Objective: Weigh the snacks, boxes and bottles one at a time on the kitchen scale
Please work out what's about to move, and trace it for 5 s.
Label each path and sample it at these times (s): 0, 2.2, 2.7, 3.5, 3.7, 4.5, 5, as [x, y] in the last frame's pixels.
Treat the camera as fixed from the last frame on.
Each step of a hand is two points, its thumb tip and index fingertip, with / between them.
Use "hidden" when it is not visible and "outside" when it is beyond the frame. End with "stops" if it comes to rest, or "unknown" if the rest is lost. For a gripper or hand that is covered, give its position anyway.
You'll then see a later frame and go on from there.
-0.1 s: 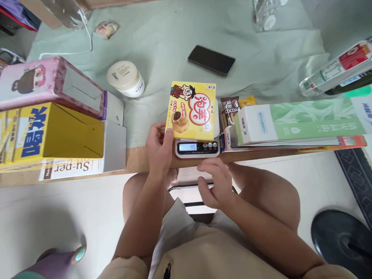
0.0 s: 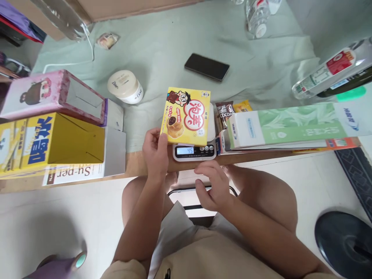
small yellow cream puff snack box: [186, 116] [281, 96] stops
tall yellow COME ON water box: [51, 139] [51, 139] [51, 139] [59, 137] [99, 119] [183, 109] [183, 109]
left hand: [164, 131]/[163, 133] [263, 55]/[271, 56] unknown

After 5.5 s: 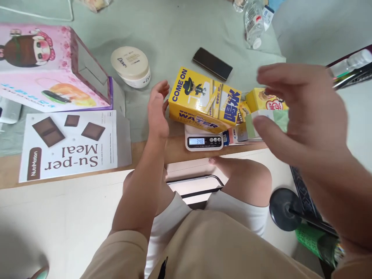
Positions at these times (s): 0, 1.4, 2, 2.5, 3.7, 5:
tall yellow COME ON water box: [205, 99] [198, 93] [226, 66] [293, 88] [251, 88] [251, 88]
pink cartoon girl box: [52, 66] [52, 66] [52, 66] [52, 66] [52, 66] [211, 102]
left hand: [159, 92]/[166, 84] [156, 86]/[174, 82] [199, 65]/[209, 48] [290, 73]/[283, 70] outside unknown

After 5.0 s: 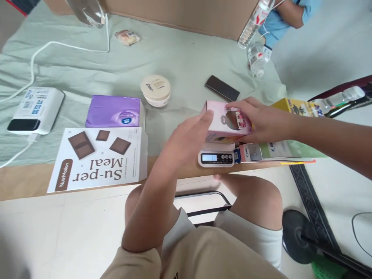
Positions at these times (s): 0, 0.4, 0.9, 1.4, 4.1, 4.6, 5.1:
pink cartoon girl box: [227, 122] [231, 120] [231, 120] [226, 118] [301, 135] [310, 133] [310, 133]
right hand: [237, 136]/[225, 106] [252, 121]/[238, 96] [245, 122]/[233, 99] [238, 128]/[227, 106] [341, 146]/[327, 136] unknown

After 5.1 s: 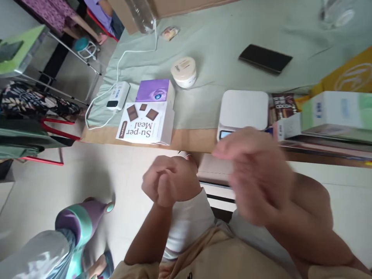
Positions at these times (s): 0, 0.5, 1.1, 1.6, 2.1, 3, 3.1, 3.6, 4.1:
white Su-per Meal box: [144, 122] [146, 124] [207, 103] [241, 95] [243, 96] [243, 96] [243, 96] [240, 97] [324, 11]
left hand: [166, 173]/[175, 170] [102, 138]/[122, 127] [156, 138]/[173, 111] [202, 110]/[210, 96] [197, 110]/[207, 98] [194, 105]/[204, 105] [200, 106]/[207, 104] [203, 102]/[208, 104] [221, 58]/[237, 35]
right hand: [236, 182]/[223, 153] [163, 151]/[157, 123] [227, 136]/[229, 106] [241, 123]/[252, 101] [237, 152]/[232, 145] [271, 148]/[258, 156] [272, 148]/[257, 156] [285, 147]/[270, 157] unknown

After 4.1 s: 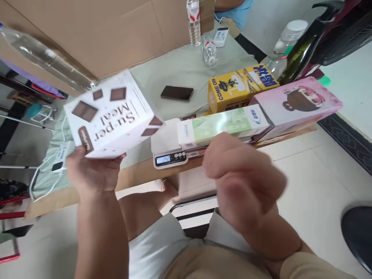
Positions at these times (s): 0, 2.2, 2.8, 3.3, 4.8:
purple tissue pack: [97, 148] [97, 148] [94, 151] [121, 139] [148, 136]
left hand: [77, 145]/[96, 122] [45, 176]/[57, 170] [53, 163]/[73, 162] [66, 155]/[98, 152] [115, 142]/[120, 136]

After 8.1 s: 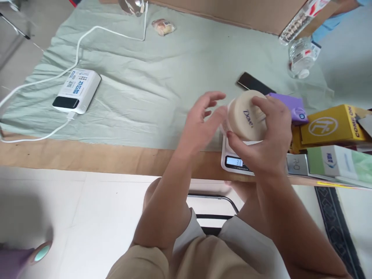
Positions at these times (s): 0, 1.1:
round Dove cream jar: [247, 116] [266, 137]
left hand: [222, 106]/[226, 103] [245, 119]/[241, 130]
right hand: [225, 131]/[245, 101] [285, 218]/[288, 204]

